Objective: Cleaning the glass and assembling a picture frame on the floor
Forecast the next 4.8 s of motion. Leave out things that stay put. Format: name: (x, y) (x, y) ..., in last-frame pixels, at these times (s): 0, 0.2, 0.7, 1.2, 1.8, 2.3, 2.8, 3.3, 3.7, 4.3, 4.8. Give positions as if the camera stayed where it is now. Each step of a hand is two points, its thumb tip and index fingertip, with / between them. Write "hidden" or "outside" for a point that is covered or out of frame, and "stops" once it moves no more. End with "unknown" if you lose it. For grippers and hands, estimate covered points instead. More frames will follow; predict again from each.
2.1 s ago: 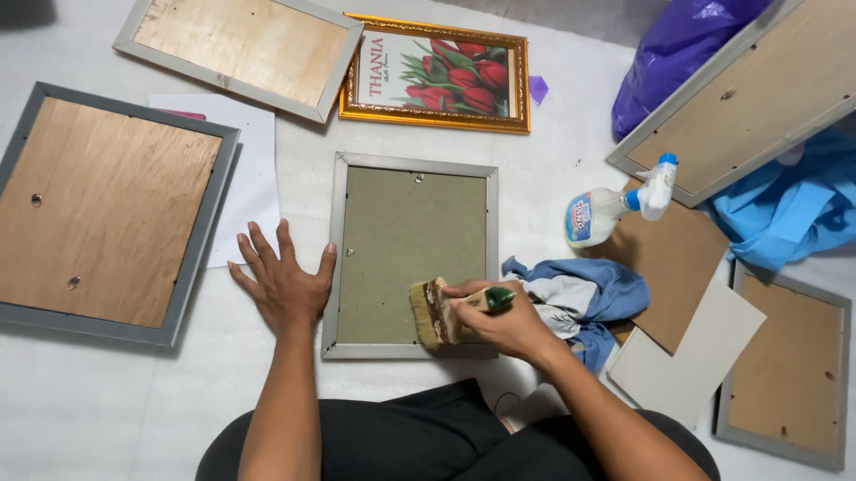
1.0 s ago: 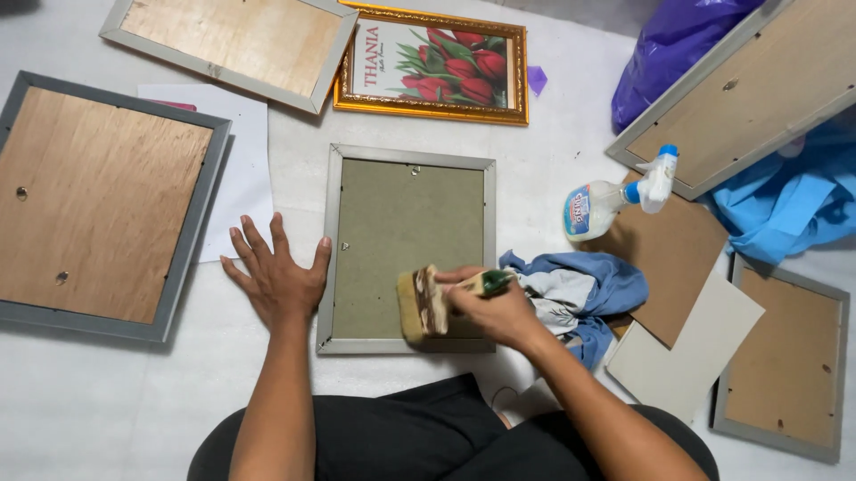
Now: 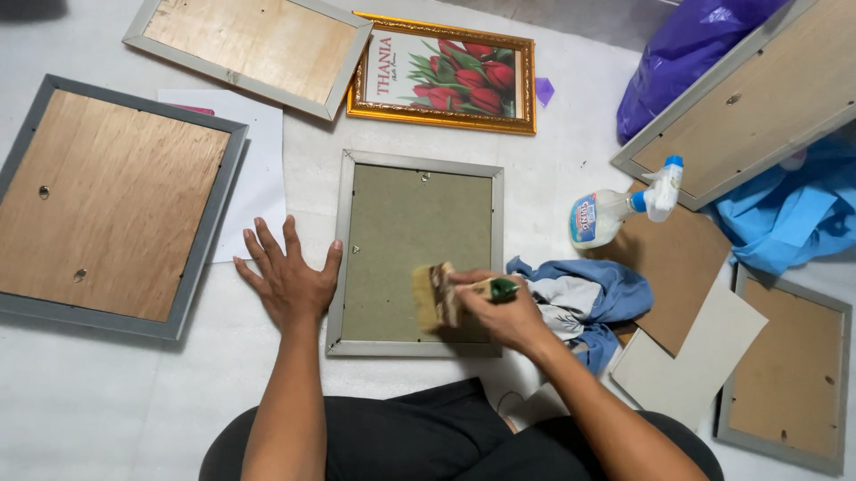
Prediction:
paintbrush with green-tipped wooden handle: (456, 294) (526, 234) (514, 238) (508, 249) (476, 249) (345, 216) (548, 295) (565, 299) (602, 312) stops
left hand: (337, 241)/(289, 220) (339, 241)/(289, 222) (339, 240)/(289, 222) (341, 239)/(292, 220) (339, 240)/(290, 220) (339, 238)/(290, 219) (339, 236)/(291, 216) (339, 237)/(289, 219) (336, 239)/(290, 217) (369, 248)/(331, 244) (367, 238)/(356, 247)
right hand: (456, 294)/(455, 279) (534, 236)/(535, 217) (505, 257)/(498, 240) (492, 266)/(487, 252) (493, 256)/(488, 242) (392, 218)/(389, 213) (542, 257)/(544, 257) (545, 264)/(562, 236) (508, 269)/(519, 257) (494, 281)/(508, 272) (493, 281)/(507, 275)

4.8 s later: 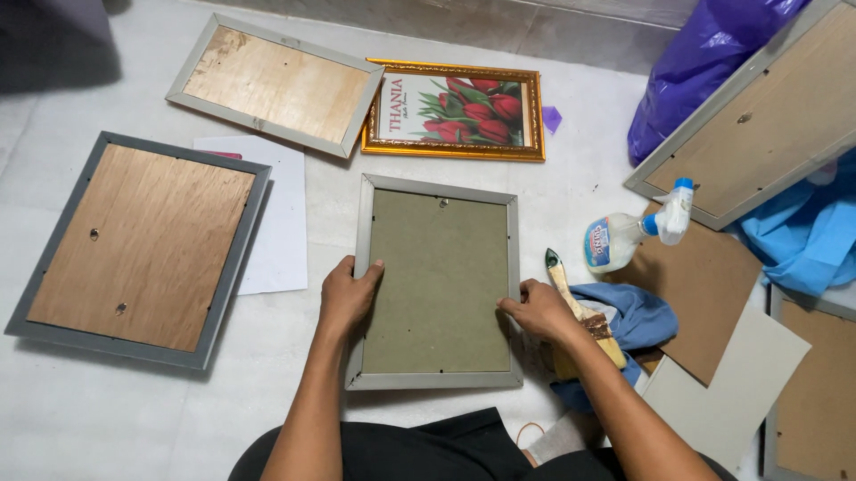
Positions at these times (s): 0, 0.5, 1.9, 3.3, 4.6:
light gray picture frame with olive-green backing: (437, 281) (444, 276) (446, 205) (431, 192) (355, 152)
left hand: (380, 266)/(372, 274) (375, 256)/(375, 259) (358, 246)/(364, 249) (419, 258)/(411, 269) (329, 224)/(343, 220)
right hand: (505, 305)/(521, 298) (538, 262)/(535, 268) (472, 344)/(460, 353) (505, 241)/(514, 256) (443, 219)/(444, 207)

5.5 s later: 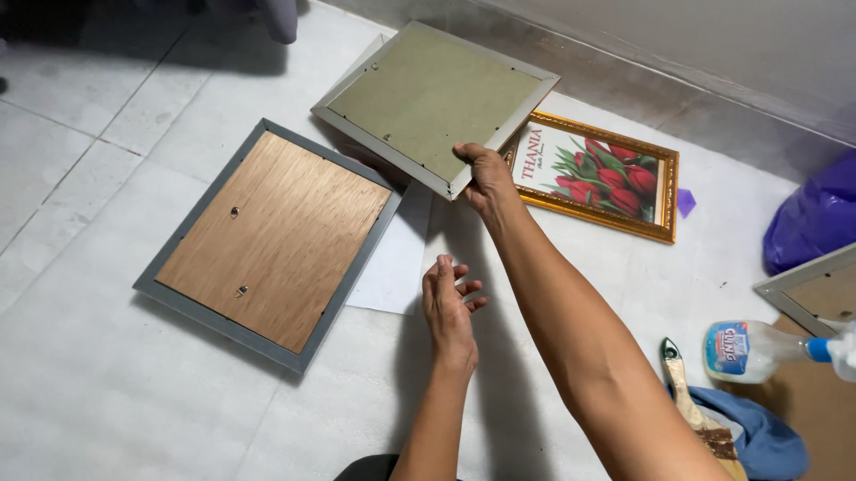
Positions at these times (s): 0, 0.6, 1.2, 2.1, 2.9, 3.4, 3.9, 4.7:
light gray picture frame with olive-green backing: (435, 104) (414, 109) (425, 124) stops
dark gray picture frame: (274, 240) (274, 240) (275, 241) (280, 258) (517, 269) (586, 345) (531, 346) (525, 332)
plywood backing board with metal hangers: (274, 239) (274, 239) (277, 239) (280, 254) (510, 210) (596, 322) (543, 335) (537, 327)
left hand: (439, 255)/(452, 258) (438, 257)/(455, 261) (403, 283)/(417, 278) (402, 286)/(417, 275) (408, 281)/(439, 275) (475, 277)/(478, 267) (463, 293)/(450, 278) (476, 290)/(464, 274)
right hand: (458, 148)/(463, 146) (453, 161)/(468, 164) (389, 213)/(396, 213) (358, 232)/(369, 228) (671, 277)/(657, 257) (700, 393)/(686, 366) (639, 384)/(626, 375) (647, 368)/(658, 345)

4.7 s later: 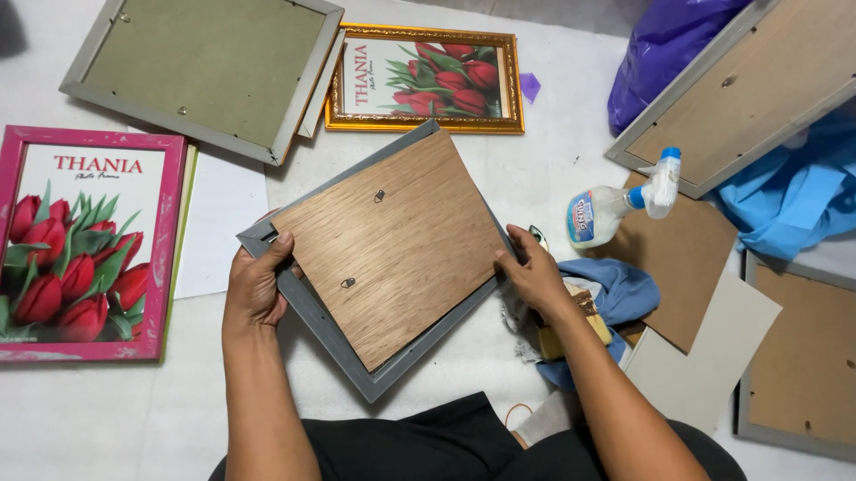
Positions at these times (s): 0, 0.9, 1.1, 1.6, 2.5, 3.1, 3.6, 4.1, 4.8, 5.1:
dark gray picture frame: (380, 257) (392, 277) (394, 269) (393, 264) (386, 271) (387, 268) (384, 272) (392, 274) stops
plywood backing board with metal hangers: (391, 247) (408, 267) (414, 266) (412, 262) (404, 266) (394, 239) (409, 252) (429, 241) (419, 256) (429, 246)
beige cardboard insert sheet: hidden hidden hidden hidden hidden (420, 321) (426, 334) (437, 323) (421, 340) (390, 348)
clear glass pane: hidden hidden hidden hidden hidden hidden hidden (419, 252) (410, 269) (406, 269)
left hand: (293, 234)/(280, 219) (316, 235)/(297, 218) (319, 234)/(303, 215) (307, 222)/(302, 216) (301, 231)/(262, 214) (314, 241)/(274, 221) (311, 240)/(279, 225) (313, 229)/(300, 227) (314, 223)/(327, 225) (312, 219)/(325, 233)
right hand: (497, 254)/(508, 228) (482, 255)/(505, 234) (489, 247)/(509, 238) (494, 249)/(512, 234) (472, 331)/(477, 238) (465, 292)/(475, 238) (476, 261)/(497, 251) (512, 241)/(520, 238) (503, 245)/(513, 239) (522, 234)/(525, 232)

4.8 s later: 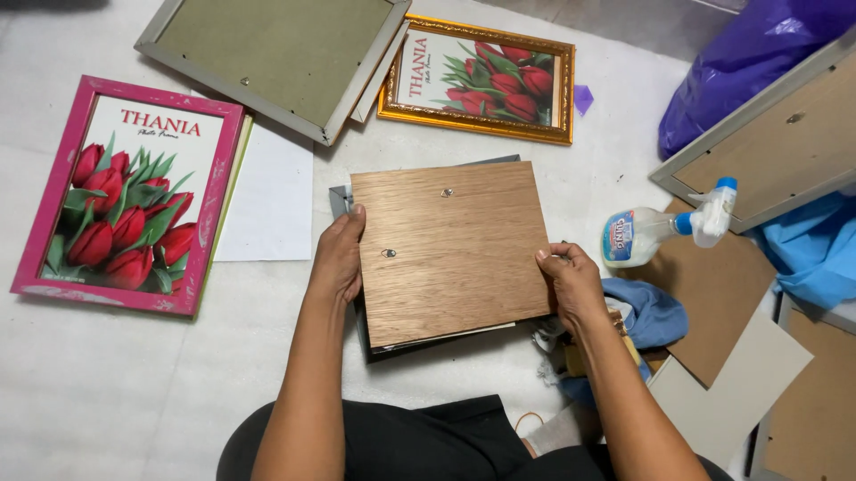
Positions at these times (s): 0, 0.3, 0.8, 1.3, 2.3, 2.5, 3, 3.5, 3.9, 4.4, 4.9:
plywood backing board with metal hangers: (453, 253) (463, 245) (535, 160) (575, 150) (563, 128) stops
beige cardboard insert sheet: (448, 335) (418, 339) (445, 259) (446, 274) (442, 272) (442, 274) (440, 266) stops
left hand: (361, 207)/(371, 211) (361, 203)/(369, 218) (354, 205)/(367, 219) (359, 210)/(370, 226) (352, 209)/(364, 223) (351, 210)/(363, 224) (346, 207)/(344, 219) (339, 233)/(329, 229) (337, 235)/(325, 228) (344, 241)/(329, 231) (346, 242)/(330, 232)
right hand: (540, 253)/(549, 249) (560, 244)/(563, 243) (597, 237)/(606, 239) (598, 227)/(594, 210) (535, 260)/(544, 250) (565, 238)/(536, 250) (529, 255)/(522, 252) (524, 255)/(519, 252) (525, 252)/(520, 248) (522, 248)/(515, 241) (509, 267)/(521, 243)

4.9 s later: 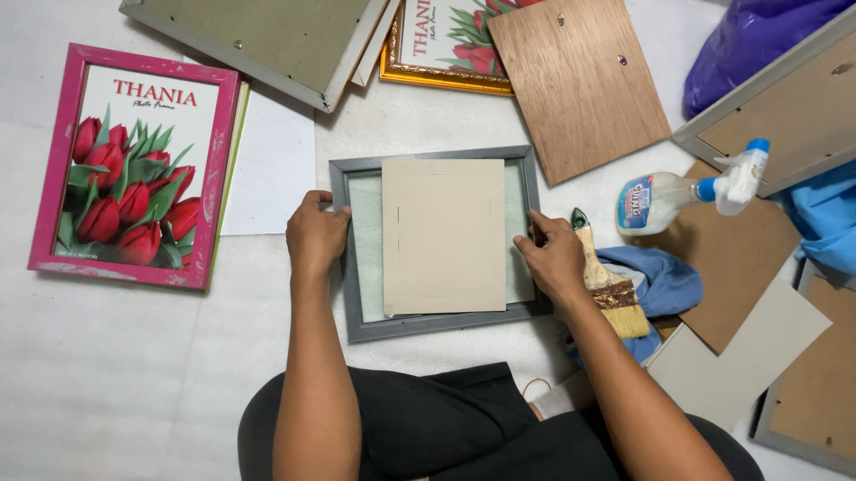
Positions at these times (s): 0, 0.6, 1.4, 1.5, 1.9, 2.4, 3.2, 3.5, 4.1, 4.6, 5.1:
left hand: (348, 215)/(332, 204) (347, 212)/(332, 203) (348, 198)/(347, 200) (347, 201)/(346, 201) (345, 202)/(344, 204) (345, 205)/(344, 210) (359, 211)/(336, 210) (374, 208)/(336, 198) (391, 242)/(379, 245) (394, 243)/(380, 245) (397, 202)/(382, 222)
right hand: (518, 241)/(532, 215) (519, 248)/(529, 224) (520, 238)/(530, 222) (525, 242)/(531, 222) (534, 249)/(533, 216) (531, 245)/(528, 217) (524, 241)/(544, 222) (520, 238)/(531, 218) (481, 265)/(494, 231) (484, 265)/(492, 230) (586, 194)/(585, 189)

